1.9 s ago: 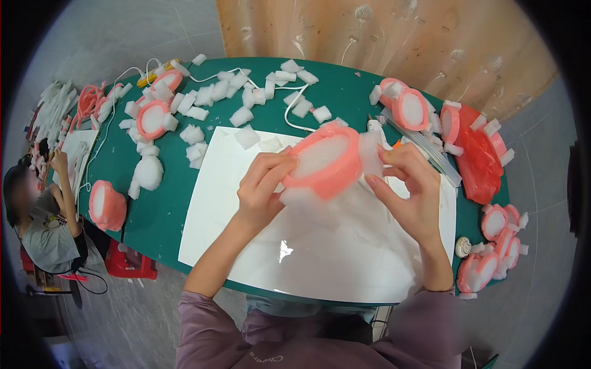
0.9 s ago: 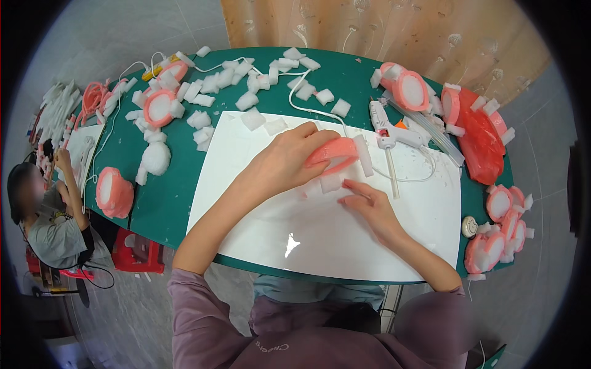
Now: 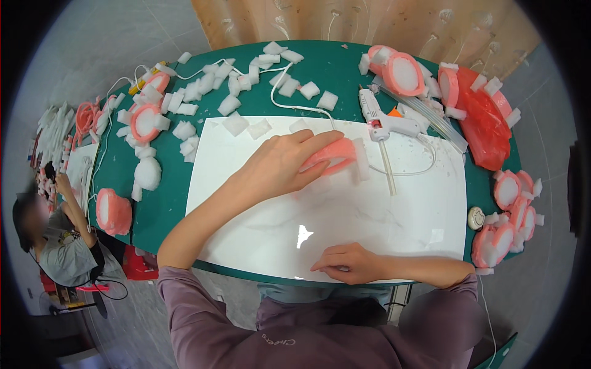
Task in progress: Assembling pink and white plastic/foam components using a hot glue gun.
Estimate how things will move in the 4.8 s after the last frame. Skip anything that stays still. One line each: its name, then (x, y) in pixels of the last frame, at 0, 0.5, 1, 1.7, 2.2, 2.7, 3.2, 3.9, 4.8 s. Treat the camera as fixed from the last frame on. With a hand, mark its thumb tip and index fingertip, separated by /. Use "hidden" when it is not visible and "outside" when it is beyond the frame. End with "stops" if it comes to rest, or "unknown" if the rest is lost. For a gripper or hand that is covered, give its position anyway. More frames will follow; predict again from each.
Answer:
pink foam ring with white center: (330, 158) (317, 162) (316, 158) stops
white hot glue gun: (378, 121) (378, 121) (378, 121) (378, 121) (378, 121) (369, 116) (413, 78) (381, 79) (447, 53)
left hand: (316, 165)/(333, 136) (304, 173)/(318, 143) (305, 170)/(321, 134) (311, 169)/(303, 144) (305, 174)/(299, 143) stops
right hand: (325, 269)/(317, 269) (324, 270)/(317, 271) (325, 271)/(317, 272) (399, 160)/(389, 138) (398, 132)/(393, 115) (390, 125)/(387, 113) (410, 99)/(413, 97) (386, 96)/(389, 96) (437, 73)/(438, 65)

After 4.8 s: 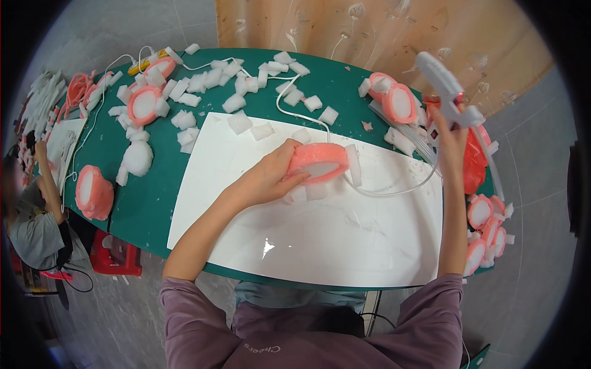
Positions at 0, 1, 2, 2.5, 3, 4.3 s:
pink foam ring with white center: (319, 162) (323, 163) (322, 163) (323, 162) (322, 161) (332, 158)
white hot glue gun: (450, 92) (394, 193) (388, 190) (388, 199) (421, 158) (363, 141)
left hand: (308, 178)/(301, 151) (314, 178)/(303, 161) (316, 178)/(302, 162) (315, 178)/(301, 162) (312, 175)/(300, 159) (322, 173)/(313, 155)
right hand: (435, 106)/(436, 100) (379, 220)/(381, 220) (376, 219)/(379, 215) (373, 225)/(377, 226) (415, 175)/(420, 164) (238, 64)/(222, 62)

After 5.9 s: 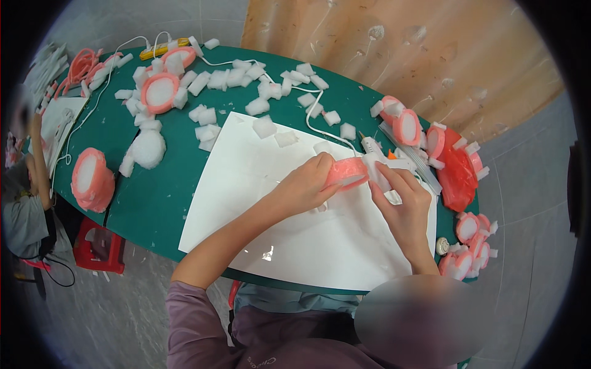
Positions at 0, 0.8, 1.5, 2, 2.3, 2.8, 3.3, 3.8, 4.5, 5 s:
pink foam ring with white center: (347, 173) (339, 179) stops
white foam block: (377, 172) (366, 177) (360, 179) (356, 178) stops
left hand: (339, 187)/(327, 172) (338, 192)/(327, 176) (337, 194)/(355, 164) (331, 190)/(347, 164) stops
right hand: (375, 188)/(381, 166) (362, 193)/(367, 174) (356, 196)/(362, 171) (402, 180)/(403, 161) (401, 176)/(395, 159) (398, 153)/(397, 148) (375, 147)/(383, 145) (443, 125)/(445, 123) (443, 170)/(443, 165) (407, 193)/(404, 186)

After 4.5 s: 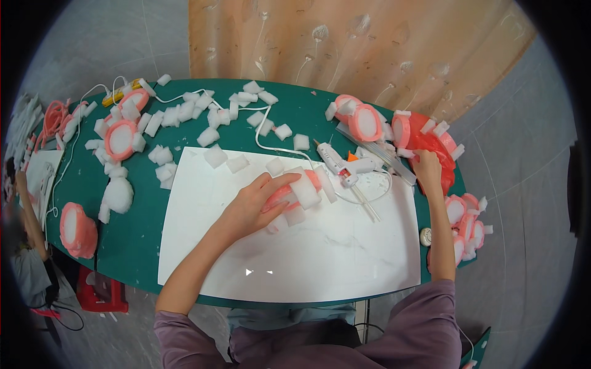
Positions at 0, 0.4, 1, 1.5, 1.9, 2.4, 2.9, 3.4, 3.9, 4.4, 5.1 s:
white foam block: (304, 188) (303, 190) (292, 198) (291, 199) (285, 199) stops
left hand: (285, 207)/(293, 178) (282, 207)/(295, 179) (277, 210)/(289, 184) (276, 211)/(289, 185) (271, 213)/(285, 186) stops
right hand: (415, 158)/(414, 153) (376, 192)/(372, 185) (362, 211)/(366, 199) (364, 210)/(374, 212) (375, 203)/(377, 204) (382, 196)/(380, 189) (384, 189)/(385, 186) (379, 192)/(380, 190) (414, 179)/(417, 175) (370, 194)/(366, 184) (369, 192)/(369, 184)

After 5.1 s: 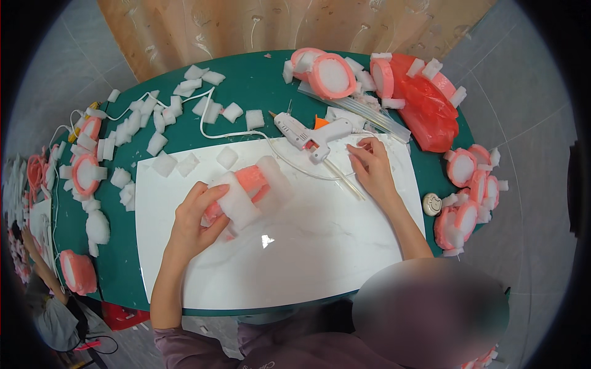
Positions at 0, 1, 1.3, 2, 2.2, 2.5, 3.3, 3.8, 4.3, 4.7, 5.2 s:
white foam block: (236, 201) (238, 196) (236, 195) (224, 195) (225, 193) (230, 195) stops
left hand: (224, 215)/(226, 186) (228, 213)/(229, 183) (227, 210)/(228, 182) (220, 211)/(215, 181) (221, 210)/(217, 178) (222, 211)/(218, 182) stops
right hand: (353, 159)/(350, 150) (307, 182)/(305, 179) (307, 186)/(304, 178) (323, 163)/(325, 160) (289, 159)/(287, 153) (271, 169)/(270, 156) (269, 188)/(276, 143) (280, 176)/(277, 142) (275, 173)/(279, 137) (271, 179)/(278, 138) (270, 178)/(277, 148)

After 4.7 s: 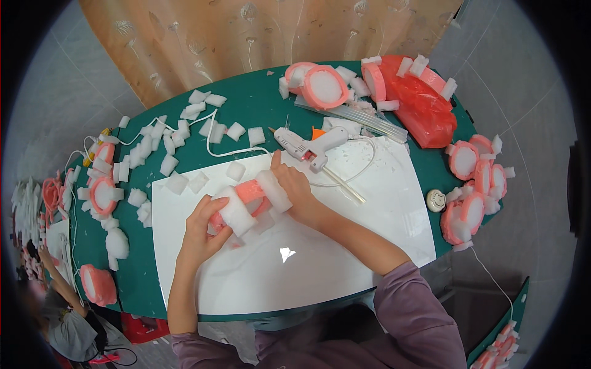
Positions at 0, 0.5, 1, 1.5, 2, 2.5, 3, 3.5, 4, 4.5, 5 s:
right hand: (277, 190)/(280, 151) (276, 189)/(279, 161) (287, 175)/(284, 161) (286, 172)/(284, 165) (409, 120)/(409, 118) (365, 148)/(364, 140) (350, 158)/(349, 154) (351, 160)/(347, 150) (352, 156)/(349, 152) (351, 157)/(344, 151) (346, 160)/(341, 148)

